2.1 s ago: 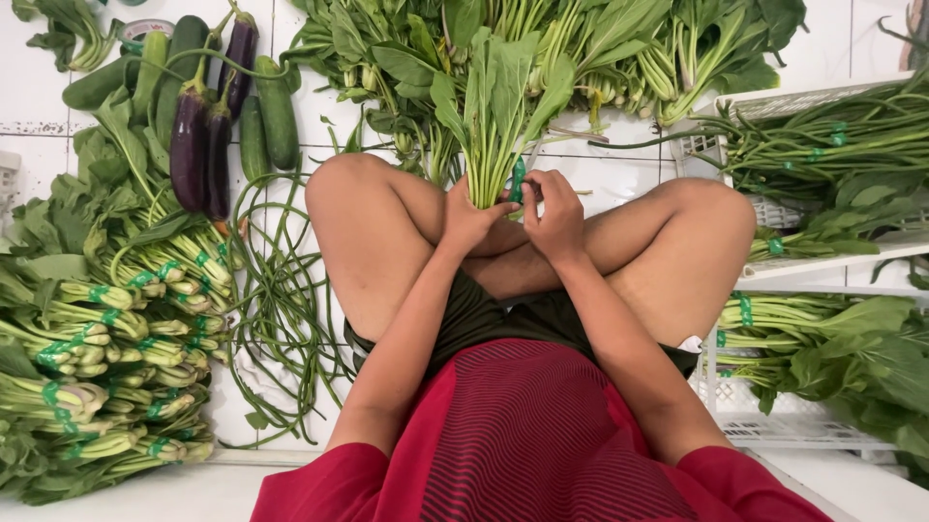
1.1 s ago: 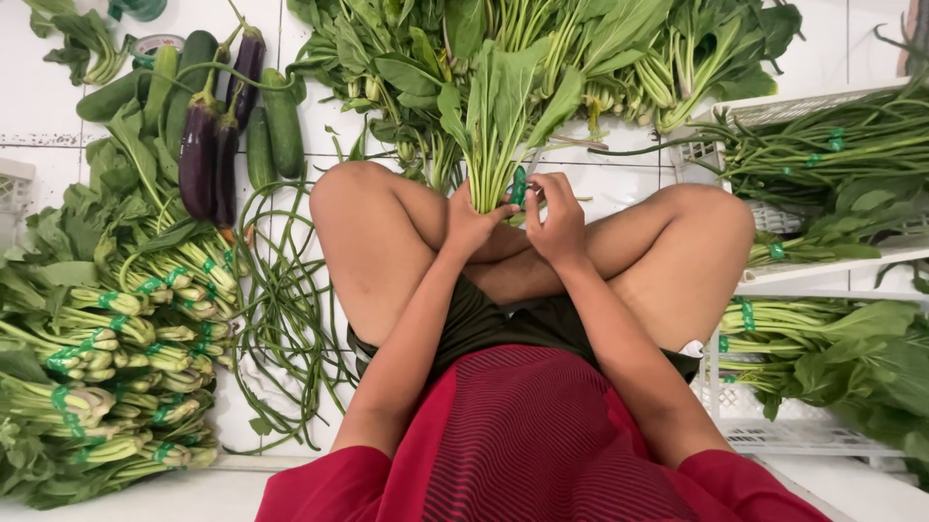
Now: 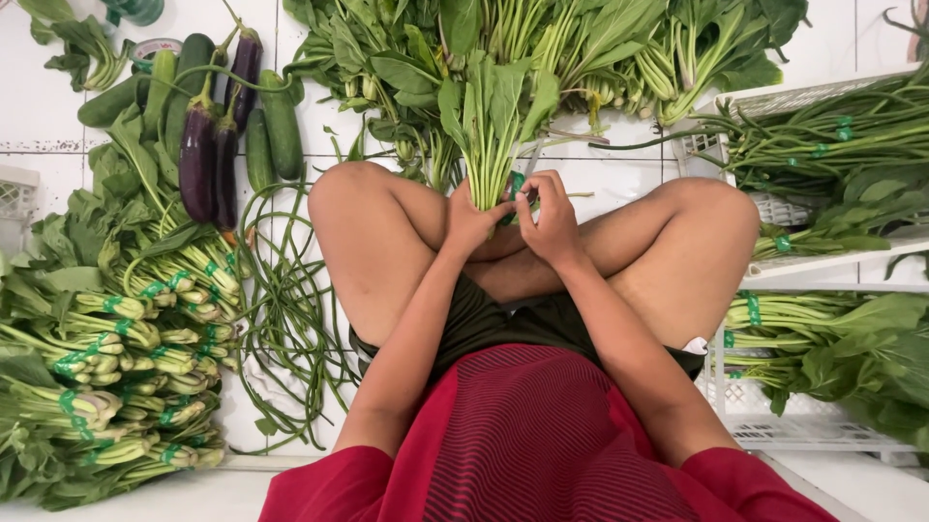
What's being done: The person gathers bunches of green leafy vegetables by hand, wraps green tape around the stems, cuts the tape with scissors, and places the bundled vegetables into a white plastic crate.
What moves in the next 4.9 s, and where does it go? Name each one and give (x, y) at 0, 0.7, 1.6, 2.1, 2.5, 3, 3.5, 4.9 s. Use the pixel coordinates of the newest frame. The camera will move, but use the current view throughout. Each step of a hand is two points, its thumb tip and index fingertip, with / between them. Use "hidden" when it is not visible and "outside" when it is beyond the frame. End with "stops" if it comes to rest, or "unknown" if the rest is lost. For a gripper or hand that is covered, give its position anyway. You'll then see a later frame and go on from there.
slim bunch of leafy greens: (492, 130) (488, 139) (508, 125) (514, 130) (518, 129) (523, 132) (508, 137) (496, 144)
roll of green tape: (515, 194) (521, 208) (516, 222) (523, 210) (524, 211) (529, 215) (530, 204) (518, 200)
left hand: (518, 201)/(495, 186) (475, 179)/(483, 173) (493, 196)/(506, 178) (496, 203)/(508, 178) (505, 210)/(509, 183) (498, 205)/(508, 186) (478, 190)/(492, 184) (473, 182)/(480, 174)
right hand: (519, 191)/(524, 191) (527, 191)/(528, 192) (507, 202)/(505, 199) (512, 201)/(509, 197) (509, 201)/(507, 197) (510, 203)/(539, 189) (520, 191)/(523, 199) (504, 196)/(513, 191)

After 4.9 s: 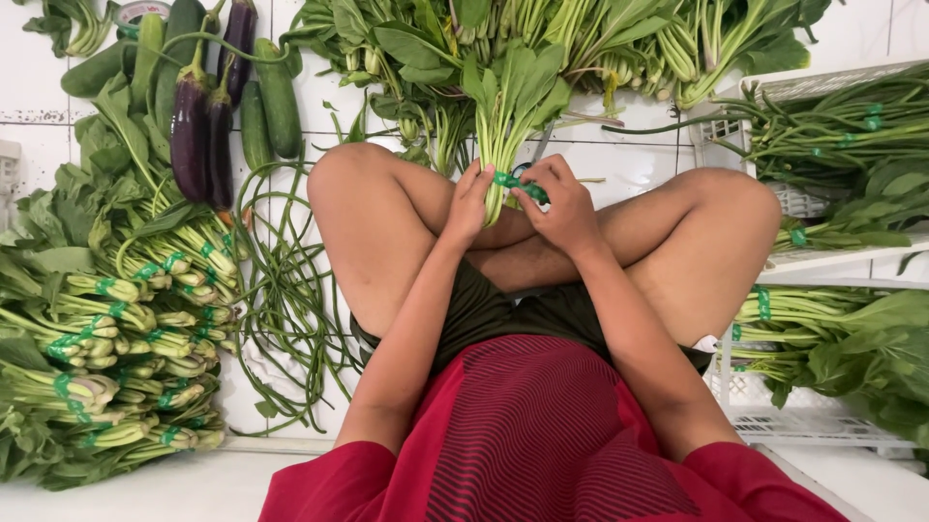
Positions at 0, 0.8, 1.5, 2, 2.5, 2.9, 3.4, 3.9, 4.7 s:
slim bunch of leafy greens: (505, 128) (512, 123) (508, 124) (510, 115) (523, 105) (516, 110) (512, 115) (505, 116) (461, 135)
roll of green tape: (528, 190) (536, 185) (515, 189) (513, 192) (518, 188) (511, 193) (506, 196) (522, 204) (524, 211)
left hand: (480, 169)/(488, 159) (512, 187)/(506, 172) (527, 191)/(512, 182) (521, 196)/(523, 187) (520, 194)/(519, 191) (514, 188)/(522, 185) (508, 185)/(516, 183) (526, 189)/(523, 192) (534, 170)/(524, 158)
right hand: (514, 185)/(524, 180) (524, 194)/(531, 179) (529, 201)/(541, 182) (535, 187)/(543, 177) (548, 178)/(556, 168) (543, 180)/(543, 163) (540, 193)/(537, 156) (531, 190)/(541, 182) (528, 190)/(534, 183)

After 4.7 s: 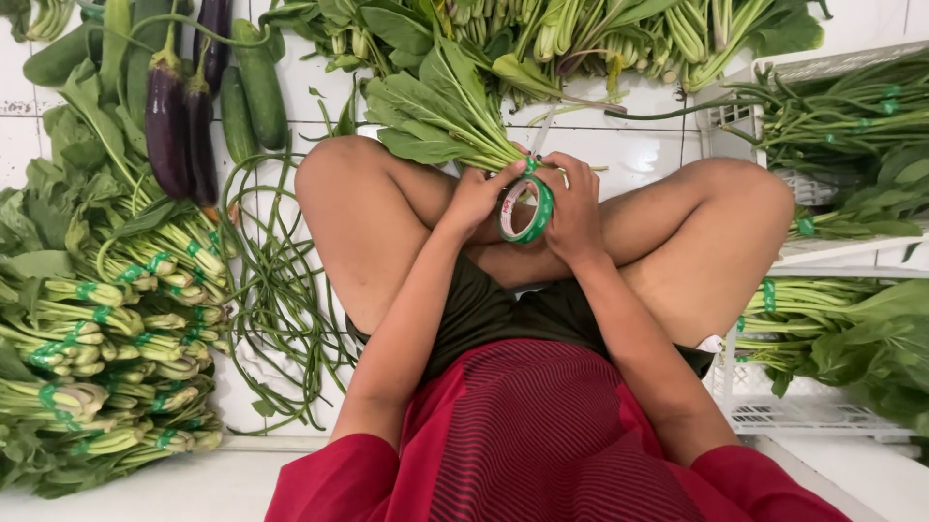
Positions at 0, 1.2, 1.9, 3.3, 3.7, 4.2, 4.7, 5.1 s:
slim bunch of leafy greens: (457, 128) (474, 126) (442, 128) (445, 121) (453, 120) (452, 115) (456, 110) (456, 106)
roll of green tape: (525, 209) (557, 159) (507, 123) (511, 131) (515, 133) (524, 134) (529, 139) (529, 142)
blue-and-black handled scissors: (539, 145) (539, 145) (538, 155) (553, 221) (550, 215) (550, 212) (546, 214) (529, 212)
left hand: (536, 165)/(524, 151) (535, 184)/(529, 169) (483, 154)/(479, 143) (485, 148)/(488, 142) (486, 148)/(493, 137) (487, 150)/(494, 138) (491, 148)/(496, 134) (489, 155)/(498, 136)
right hand: (529, 186)/(535, 179) (541, 154)/(539, 164) (533, 177)/(542, 162) (544, 229)/(543, 212) (543, 221)/(542, 210) (548, 222)/(544, 212) (541, 228)/(541, 209) (526, 232)/(526, 205)

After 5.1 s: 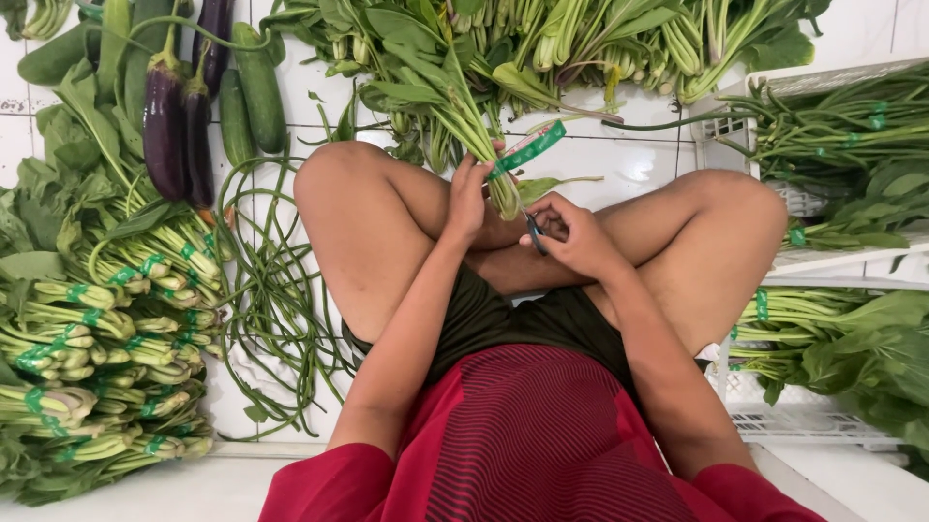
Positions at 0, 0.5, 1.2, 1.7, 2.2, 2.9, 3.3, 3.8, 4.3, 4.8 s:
slim bunch of leafy greens: (457, 113) (464, 112) (455, 125) (470, 128) (505, 105) (759, 197) outside (865, 388) (840, 373) (876, 355)
roll of green tape: (528, 149) (533, 152) (549, 181) (559, 200) stops
blue-and-black handled scissors: (528, 219) (528, 216) (538, 180) (540, 153) stops
left hand: (489, 162)/(498, 143) (494, 166)/(505, 147) (485, 171)/(503, 150) (496, 177)/(510, 155) (539, 200)/(535, 173) (705, 275)/(712, 228) (864, 344)/(904, 317) (805, 381)/(841, 370) (764, 353)/(797, 346) (874, 323)/(892, 313)
right hand: (525, 238)/(525, 212) (528, 229)/(528, 209) (541, 193)/(548, 198) (536, 188)/(530, 174) (553, 183)/(551, 164) (701, 238)/(720, 221) (913, 317)/outside (852, 366)/outside (843, 349)/(915, 410) outside

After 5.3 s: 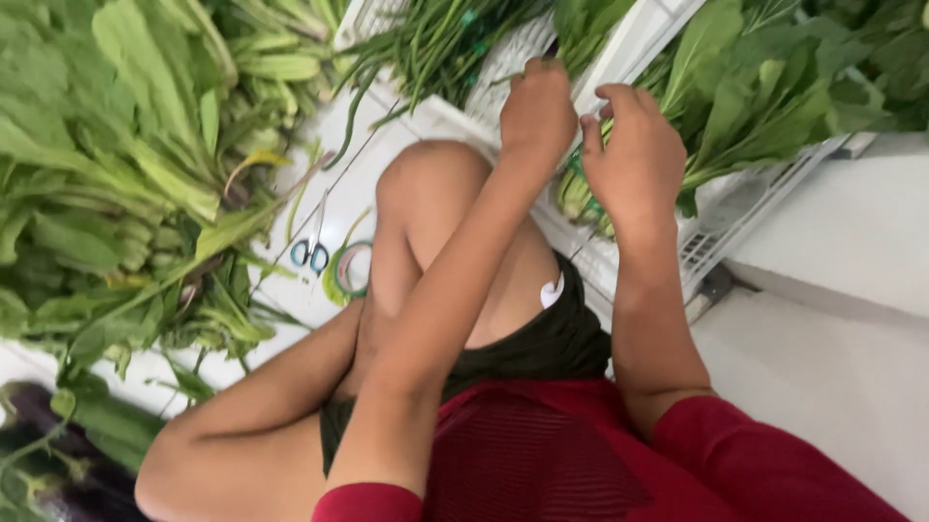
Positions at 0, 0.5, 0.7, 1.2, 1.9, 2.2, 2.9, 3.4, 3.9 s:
small taped bundle of dark greens: (584, 29) (578, 22) (586, 11) (716, 102) (702, 144) (742, 101) stops
leafy greens with thick pale stems: (141, 242) (141, 242) (141, 242) (141, 242) (141, 242) (141, 242) (141, 242) (141, 242) (200, 117)
left hand: (569, 115)/(557, 77) (566, 79)/(548, 63) (578, 70)/(560, 69) (689, 166)/(661, 162) (619, 200)/(619, 173) (611, 140)/(611, 95) (270, 280)/(254, 283) (272, 199)/(249, 190) (277, 173)/(253, 174)
right hand: (592, 119)/(597, 95) (613, 95)/(619, 78) (615, 75)/(621, 56) (715, 131)/(782, 73) (710, 170)/(735, 153) (634, 107)/(642, 78) (314, 244)/(311, 220) (300, 188)/(289, 164) (248, 175)/(281, 152)

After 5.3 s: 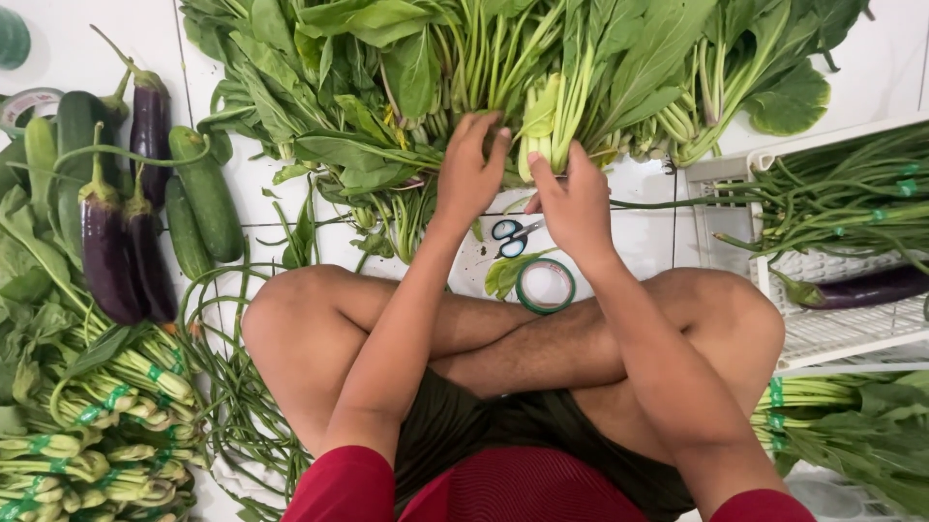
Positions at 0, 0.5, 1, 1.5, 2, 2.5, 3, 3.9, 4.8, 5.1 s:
leafy greens with thick pale stems: (566, 90) (567, 109) (560, 139) (539, 156) (541, 168) (520, 188) (538, 151) (512, 125) (514, 131) (549, 157)
small yellow-green leaf: (540, 113) (535, 144) (521, 186) (515, 215) (532, 266) (426, 288) stops
left hand: (504, 126)/(501, 114) (510, 133)/(503, 151) (514, 170)/(513, 180) (490, 214)/(489, 216) (520, 263)/(517, 257) (467, 234)/(456, 253) (493, 245)/(461, 161) (468, 225)/(441, 185) (406, 171)/(386, 163) (421, 180)/(421, 189)
right hand: (538, 158)/(538, 162) (534, 194)/(535, 187) (512, 229)/(510, 223) (524, 199)/(512, 201) (511, 200)/(517, 187) (469, 280)/(477, 241) (482, 222)/(498, 191) (517, 174)/(513, 171) (569, 178)/(594, 122) (622, 124)/(584, 111)

